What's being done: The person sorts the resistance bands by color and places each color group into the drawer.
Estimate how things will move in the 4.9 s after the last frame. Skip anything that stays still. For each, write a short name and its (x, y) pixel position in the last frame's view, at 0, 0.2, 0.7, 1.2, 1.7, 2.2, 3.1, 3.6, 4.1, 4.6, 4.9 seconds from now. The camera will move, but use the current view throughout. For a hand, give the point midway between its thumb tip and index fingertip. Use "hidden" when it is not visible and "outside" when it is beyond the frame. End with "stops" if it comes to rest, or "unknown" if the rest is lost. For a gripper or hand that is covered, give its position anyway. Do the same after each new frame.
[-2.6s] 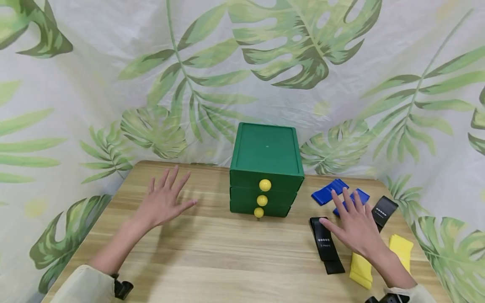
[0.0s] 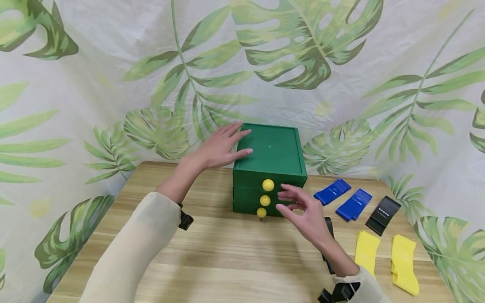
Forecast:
green drawer with yellow knob: (269, 180) (269, 180) (269, 180) (269, 180) (269, 180) (270, 187) (270, 199) (271, 205) stops
right hand: (270, 196) (267, 193) (261, 188) (258, 187) (258, 187) (259, 196) (260, 217) (261, 229) (264, 231) (290, 238) (311, 235)

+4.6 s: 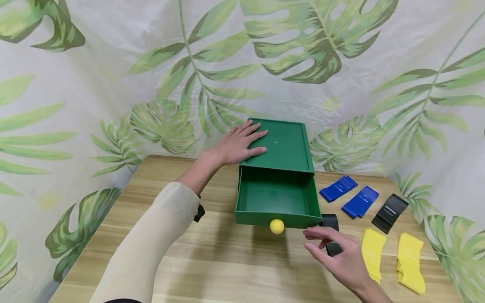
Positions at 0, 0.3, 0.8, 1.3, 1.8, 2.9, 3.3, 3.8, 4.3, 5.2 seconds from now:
black resistance band: (333, 237) (333, 237) (333, 237) (333, 237) (333, 237) (333, 243) (334, 239) (334, 227) (340, 204) (357, 183)
right hand: (296, 235) (317, 232) (324, 221) (321, 215) (320, 214) (318, 218) (322, 216) (330, 209) (339, 194) (364, 169)

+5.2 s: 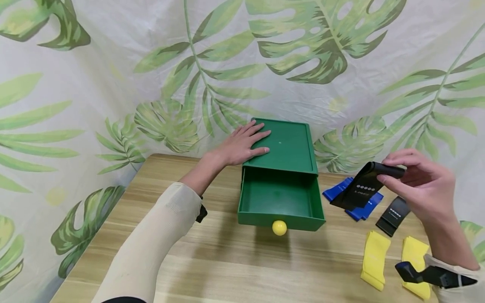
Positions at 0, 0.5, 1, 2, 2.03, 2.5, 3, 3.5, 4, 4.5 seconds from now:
black resistance band: (363, 186) (357, 175) (323, 182) (296, 196) (295, 196) (291, 198) (288, 199) stops
right hand: (370, 171) (366, 156) (328, 165) (286, 184) (286, 184) (279, 184) (286, 180) (307, 175) (330, 177) (345, 184)

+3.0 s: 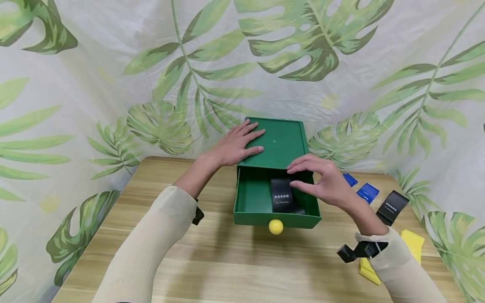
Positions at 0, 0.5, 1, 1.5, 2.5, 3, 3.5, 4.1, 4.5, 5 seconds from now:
black resistance band: (392, 208) (392, 208) (392, 208) (392, 208) (392, 208) (392, 208) (385, 215) stops
right hand: (281, 180) (302, 173) (325, 175) (340, 181) (365, 192) (374, 197) (376, 200) (377, 203) (376, 202) (379, 206)

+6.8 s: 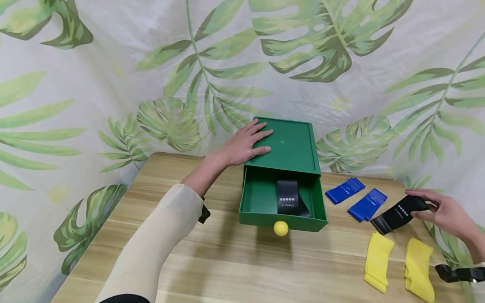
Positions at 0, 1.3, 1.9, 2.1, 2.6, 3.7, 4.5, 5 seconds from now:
black resistance band: (399, 215) (401, 192) (390, 178) (387, 173) (377, 162) (299, 174) (280, 194) (284, 196)
right hand: (396, 202) (402, 182) (394, 170) (391, 166) (385, 159) (298, 168) (275, 184) (285, 186)

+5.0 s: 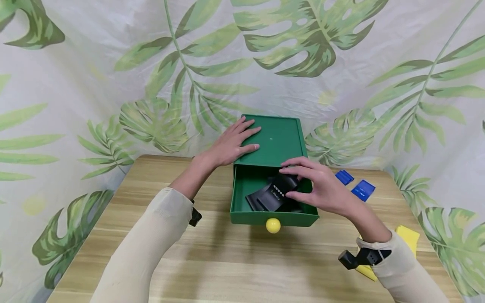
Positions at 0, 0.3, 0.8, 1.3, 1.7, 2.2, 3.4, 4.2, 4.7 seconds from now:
green drawer with yellow knob: (274, 201) (274, 201) (274, 201) (274, 201) (274, 201) (274, 201) (273, 200) (272, 190) (271, 182)
right hand: (274, 184) (278, 184) (285, 180) (288, 181) (289, 191) (281, 219) (263, 226) (262, 204) (261, 190)

